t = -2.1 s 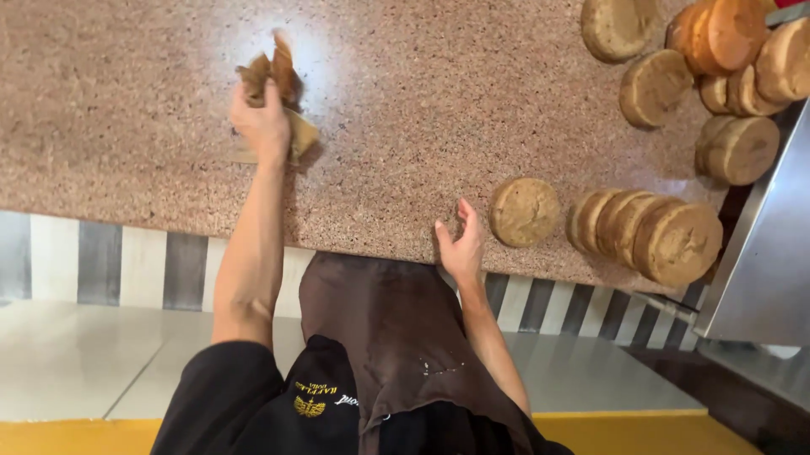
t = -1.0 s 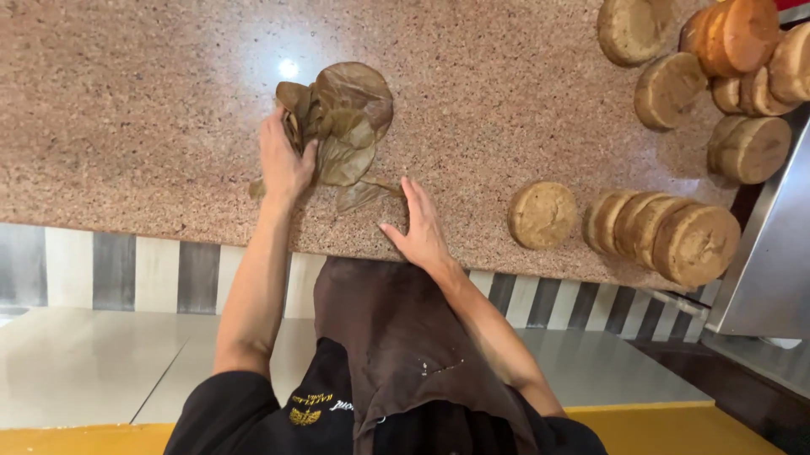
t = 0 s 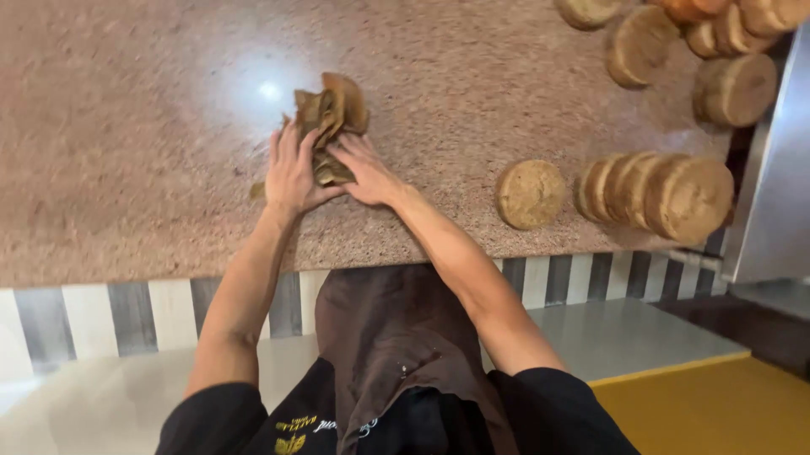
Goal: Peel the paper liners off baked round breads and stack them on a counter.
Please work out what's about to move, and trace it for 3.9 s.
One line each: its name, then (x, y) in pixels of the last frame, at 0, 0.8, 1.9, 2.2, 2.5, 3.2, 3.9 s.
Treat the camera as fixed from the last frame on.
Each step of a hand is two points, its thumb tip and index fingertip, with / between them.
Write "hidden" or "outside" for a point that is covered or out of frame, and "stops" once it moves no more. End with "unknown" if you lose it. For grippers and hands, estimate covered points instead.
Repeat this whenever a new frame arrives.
crumpled brown paper liners: (325, 129) (385, 116) stops
round brown bread: (642, 47) (714, 27) (514, 180) (492, 191) (557, 192) (588, 200) (596, 184)
round brown paper liner: hidden hidden (497, 180) (486, 188) (370, 146) (420, 178) (405, 184)
left hand: (345, 196)/(311, 130) (443, 233)/(441, 194) (473, 175)/(469, 177) (441, 159)/(444, 157) (341, 134)/(334, 133) (467, 187)/(450, 155) (464, 203)/(446, 169)
right hand: (331, 190)/(322, 147) (645, 36)/(708, 56) (477, 216)/(508, 165) (499, 199)/(498, 178) (566, 218)/(574, 194) (539, 219)/(592, 195) (604, 21)/outside

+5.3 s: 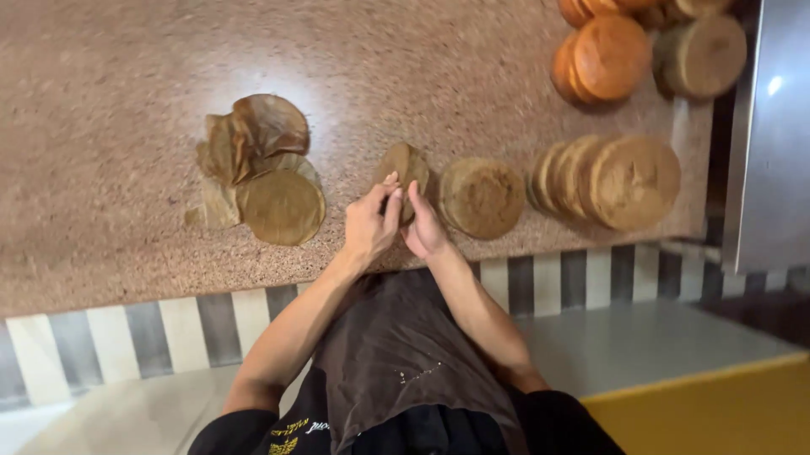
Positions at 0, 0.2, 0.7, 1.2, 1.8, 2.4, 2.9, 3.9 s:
round brown bread: (404, 179) (437, 192) (477, 212) (520, 194) (490, 197) stops
round brown paper liner: (391, 174) (429, 185) (348, 156) (318, 192) (310, 206) (328, 191) stops
round brown bread: (706, 56) (706, 56) (706, 56) (706, 56) (706, 56) (721, 80) (634, 170) (451, 184)
round brown paper liner: hidden hidden hidden hidden hidden hidden (583, 163) (233, 192)
left hand: (403, 195)/(397, 186) (413, 196)/(414, 200) (304, 151)/(309, 164) (357, 215)/(338, 191) (365, 230)/(349, 237) (434, 212)/(426, 216) (619, 237)/(616, 203) (220, 202)/(189, 198)
right hand: (418, 187)/(394, 179) (427, 206)/(439, 181) (509, 237)/(509, 206) (485, 230)/(501, 203) (675, 208)/(692, 213) (689, 98)/(713, 92) (623, 239)/(590, 195) (464, 218)/(482, 181)

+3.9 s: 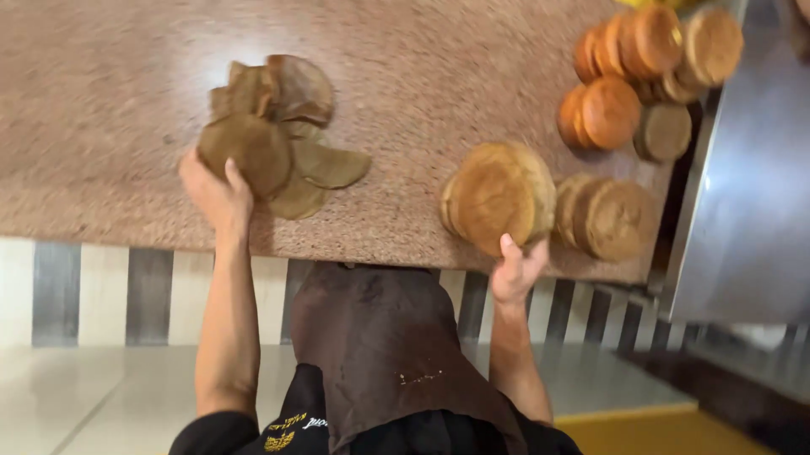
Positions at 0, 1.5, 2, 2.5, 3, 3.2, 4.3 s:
round brown bread: (502, 198) (556, 229) (548, 228) stops
round brown paper liner: (247, 154) (286, 183) stops
round brown bread: (663, 131) (678, 161) (795, 243) (532, 200) (481, 203) (581, 209) (557, 226)
round brown paper liner: hidden hidden hidden (524, 188) (282, 122) (290, 127) (169, 231)
left hand: (230, 162)/(197, 148) (567, 214)/(563, 194) (725, 288)/(733, 248) (492, 227)/(495, 224) (241, 135)/(236, 135) (279, 166)/(247, 147) (211, 215)/(165, 214)
right hand: (506, 235)/(528, 203) (647, 177)/(678, 167) (753, 293)/(785, 248) (521, 255)/(525, 205) (520, 223)/(514, 197) (575, 245)/(605, 224) (514, 265)/(574, 226)

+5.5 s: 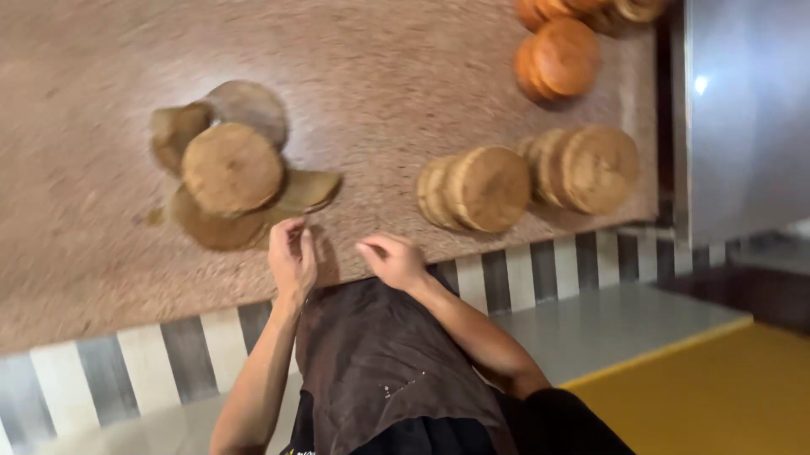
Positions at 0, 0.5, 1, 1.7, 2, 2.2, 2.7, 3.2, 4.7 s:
round brown bread: (490, 188) (498, 189) (521, 194) (575, 187) (594, 190) stops
tall stack of brown breads: (585, 168) (585, 168) (545, 187) (597, 171) (627, 170) (664, 167) stops
round orange bread: (564, 57) (564, 57) (564, 57) (564, 57) (564, 57) (554, 59) (498, 138) (450, 184) (488, 157)
orange-stained paper liner: hidden hidden hidden hidden hidden hidden hidden (440, 179) (361, 216)
left hand: (305, 231)/(299, 219) (434, 177)/(453, 174) (451, 178)/(458, 173) (491, 170)/(500, 171) (520, 90)/(468, 83) (542, 68)/(495, 56) (480, 161)/(473, 132) (437, 209)/(435, 205) (344, 214)/(336, 198)
right hand: (365, 246)/(368, 238) (509, 229)/(521, 209) (588, 232)/(568, 222) (638, 181)/(609, 164) (667, 207)/(655, 193) (665, 221)/(679, 219) (504, 187)/(514, 171) (454, 195)/(465, 179) (485, 122)/(517, 112)

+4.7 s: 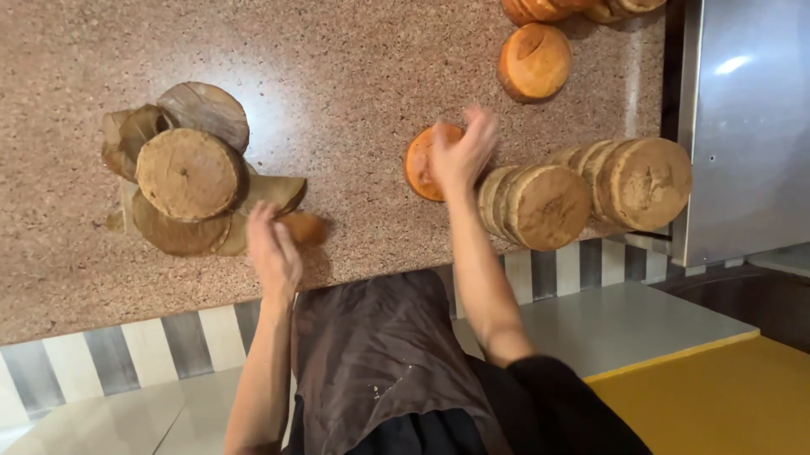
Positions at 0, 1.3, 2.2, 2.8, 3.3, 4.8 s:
orange-stained paper liner: (299, 227) (280, 166) stops
round orange bread: (534, 62) (357, 197) (381, 215) (373, 211) (419, 182) (447, 151)
orange-stained paper liner: hidden (347, 184) (369, 213) (356, 196) (252, 188) (245, 174)
left hand: (283, 224)/(274, 207) (350, 212)/(343, 205) (302, 213)/(305, 215) (353, 212)/(354, 207) (232, 182)/(216, 174) (343, 210)/(328, 180)
right hand: (439, 122)/(474, 111) (374, 201)/(358, 191) (396, 222)/(404, 194) (373, 221)/(401, 193) (438, 194)/(407, 183) (409, 182)/(424, 149)

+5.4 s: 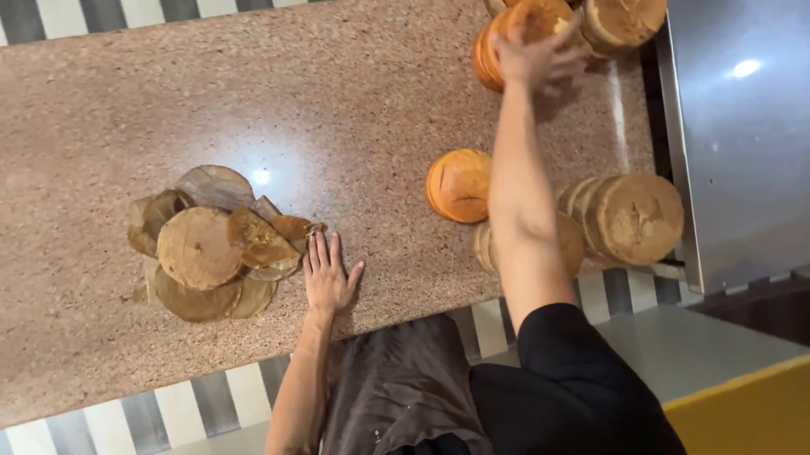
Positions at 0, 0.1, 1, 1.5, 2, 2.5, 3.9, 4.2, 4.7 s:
round orange bread: (540, 28) (547, 36) (354, 249) (353, 257) (366, 261) (368, 253) (459, 184) stops
orange-stained paper liner: hidden hidden hidden hidden (358, 249) (354, 236) (259, 229) stops
left hand: (361, 262)/(331, 231) (362, 262)/(331, 231) (339, 253)/(335, 255) (338, 268)/(336, 269) (354, 262)/(353, 266) (359, 255)/(349, 237) (341, 253)/(316, 228) stops
right hand: (498, 38)/(580, 24) (503, 50)/(577, 43) (359, 282)/(375, 263) (355, 271)/(380, 238) (360, 265)/(390, 239) (374, 274)/(400, 238) (439, 160)/(468, 131) (485, 32)/(552, 17) (542, 17)/(530, 17)

